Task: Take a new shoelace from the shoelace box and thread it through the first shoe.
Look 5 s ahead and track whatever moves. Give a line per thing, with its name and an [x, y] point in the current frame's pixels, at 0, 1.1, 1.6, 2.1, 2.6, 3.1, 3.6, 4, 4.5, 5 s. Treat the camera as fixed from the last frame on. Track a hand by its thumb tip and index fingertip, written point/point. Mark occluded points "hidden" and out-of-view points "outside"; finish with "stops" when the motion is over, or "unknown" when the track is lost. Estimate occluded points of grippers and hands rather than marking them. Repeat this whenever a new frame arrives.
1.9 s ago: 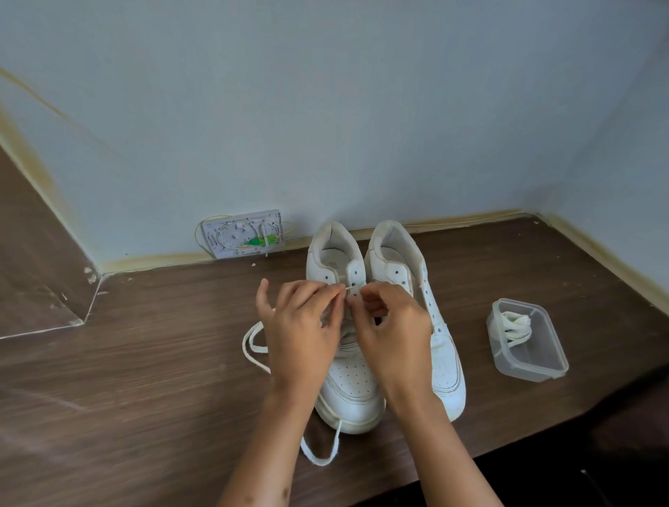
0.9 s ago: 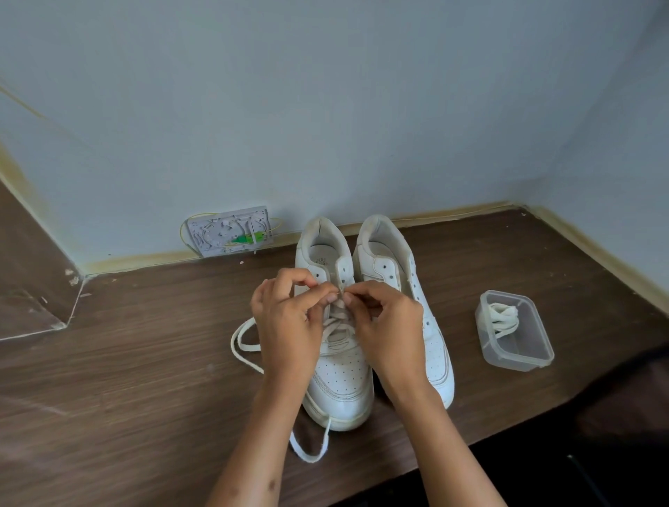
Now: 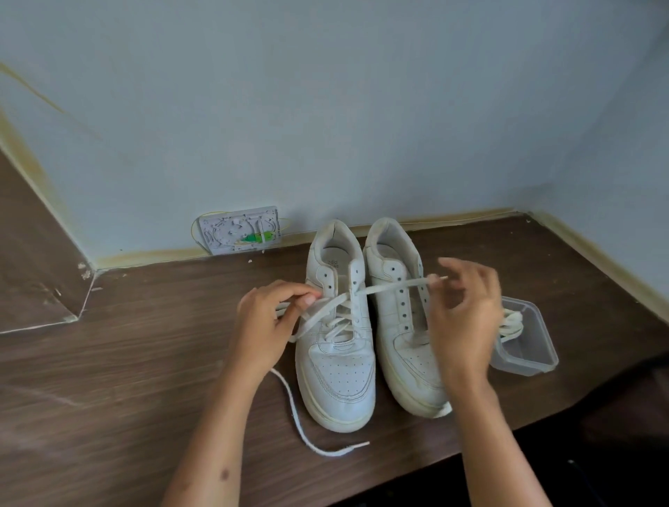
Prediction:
white shoelace: [340, 305] [339, 310] [339, 310] [345, 303] [347, 307] [340, 309] [339, 300] [349, 295] [340, 299] [335, 300]
left hand: [315, 291]/[322, 290] [322, 301]/[325, 296] [321, 301]/[324, 297] [318, 300]/[319, 299] [318, 303]/[319, 301] [329, 331]/[330, 336] [331, 296]/[343, 267] [330, 284]/[332, 261] [287, 279]/[286, 266] [283, 275]/[285, 271]
right hand: [434, 276]/[439, 261] [368, 290]/[367, 291] [374, 289]/[380, 274] [456, 279]/[456, 274] [375, 288]/[378, 287] [377, 279]/[379, 278] [335, 316]/[323, 299] [368, 305]/[359, 307] [375, 308]/[368, 314] [380, 299]/[372, 304]

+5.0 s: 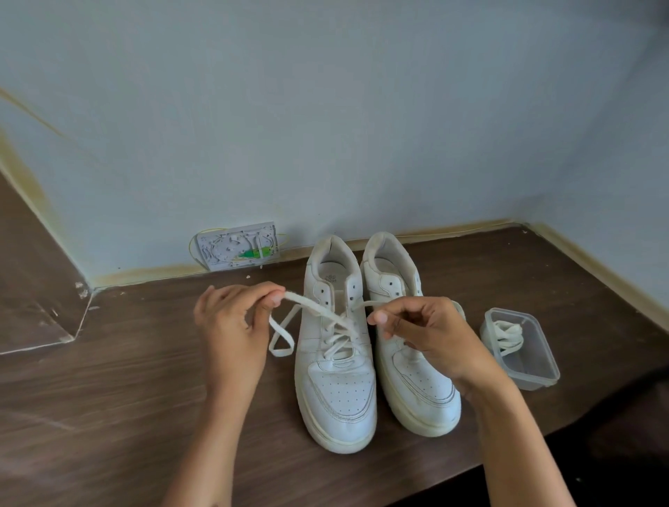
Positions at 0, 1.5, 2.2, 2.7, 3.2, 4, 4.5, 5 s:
white shoelace: [332, 317] [345, 329] [345, 329] [345, 328] [349, 326] [342, 312] [344, 316] [352, 308]
left hand: [280, 292]/[282, 288] [340, 301]/[343, 296] [335, 296]/[330, 296] [334, 298]/[334, 305] [352, 291]/[351, 287] [317, 314]/[323, 300] [323, 322]/[326, 302] [321, 320]/[326, 310]
right hand: [377, 315]/[369, 321] [363, 302]/[363, 286] [355, 307]/[354, 290] [354, 309]/[353, 290] [360, 301]/[354, 292] [398, 288]/[397, 289] [367, 300]/[368, 287] [463, 289]/[463, 280]

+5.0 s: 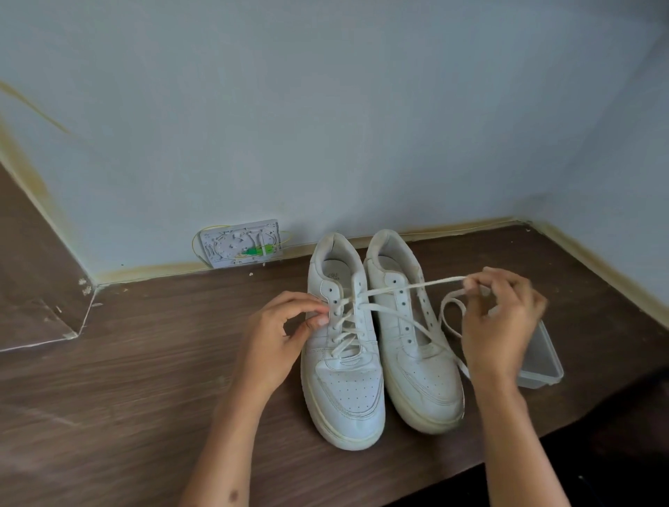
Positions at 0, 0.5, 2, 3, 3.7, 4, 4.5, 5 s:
white shoelace: [355, 305] [350, 316] [379, 289] [354, 302] [350, 296] [350, 301] [341, 307] [340, 307]
left hand: [325, 318]/[330, 307] [332, 323]/[332, 310] [314, 281]/[325, 301] [329, 303]/[334, 289] [330, 289]/[345, 269] [323, 311]/[342, 273] [315, 308]/[328, 278] [319, 309]/[331, 287]
right hand: [467, 287]/[467, 278] [377, 297]/[372, 290] [471, 278]/[468, 262] [380, 295]/[380, 268] [358, 301]/[357, 294] [358, 299]/[355, 289] [348, 299]/[341, 290] [345, 300]/[339, 288]

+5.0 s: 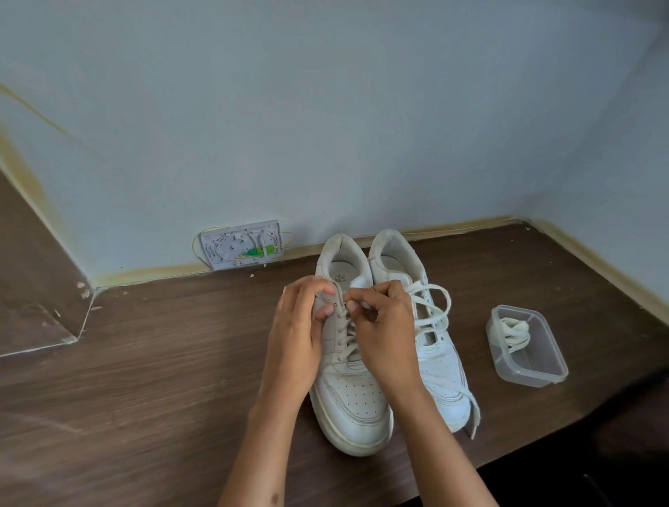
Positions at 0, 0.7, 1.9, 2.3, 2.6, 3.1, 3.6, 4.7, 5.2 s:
white shoelace: [344, 308] [349, 311] [337, 305] [333, 302] [333, 304] [334, 303] [330, 301] [384, 321] [382, 301]
left hand: [323, 310]/[335, 288] [317, 305]/[331, 298] [256, 285]/[245, 275] [282, 287]/[286, 284] [253, 285]/[242, 275] [297, 297]/[302, 297] [284, 294]/[289, 293] [378, 326]/[390, 315] [390, 324]/[389, 311]
right hand: [349, 300]/[342, 289] [349, 330]/[353, 300] [320, 371]/[354, 315] [321, 373]/[354, 318] [320, 372]/[352, 315] [319, 374]/[354, 319] [365, 335]/[368, 304] [455, 293]/[450, 291] [443, 291]/[435, 290]

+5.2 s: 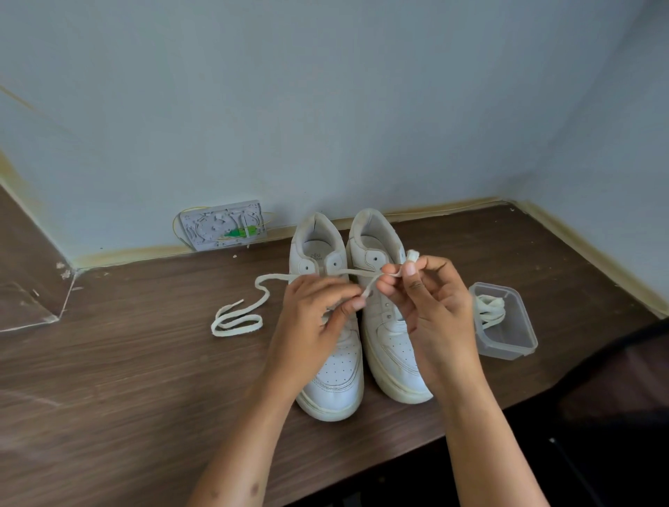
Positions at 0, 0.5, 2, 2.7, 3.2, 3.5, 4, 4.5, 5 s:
white shoelace: [355, 276] [348, 276] [311, 293] [295, 280] [303, 284] [292, 281] [278, 277] [299, 300] [301, 289]
white sneaker, partly laced: [323, 322] [323, 322] [318, 335] stops
left hand: [363, 298]/[364, 286] [327, 293]/[333, 271] [294, 297]/[310, 268] [200, 267]/[200, 261] [266, 265]/[269, 264] [227, 262]/[212, 251] [187, 264]/[189, 264] [297, 308]/[306, 313] [291, 262]/[299, 255]
right hand: [412, 265]/[406, 264] [368, 289]/[358, 262] [318, 279]/[313, 266] [299, 342]/[333, 290] [302, 342]/[334, 294] [303, 340]/[338, 291] [304, 339]/[340, 288] [300, 330]/[343, 285] [313, 304]/[300, 300]

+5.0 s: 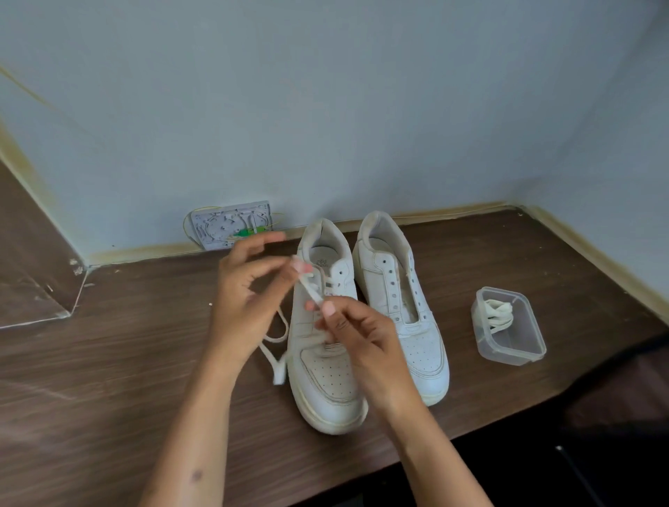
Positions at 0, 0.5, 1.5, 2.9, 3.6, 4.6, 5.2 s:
white shoelace: [311, 290] [337, 297] [332, 290] [329, 301] [337, 290] [330, 283] [333, 281]
left hand: [302, 263]/[310, 255] [334, 291]/[332, 270] [322, 283]/[319, 253] [328, 270]/[337, 271] [340, 268]/[345, 263] [305, 269]/[315, 259] [304, 280]/[313, 271]
right hand: [323, 305]/[310, 301] [344, 290]/[334, 307] [350, 286]/[353, 272] [349, 291]/[352, 265] [356, 275]/[349, 267] [350, 271]/[358, 269] [378, 259]/[387, 253]

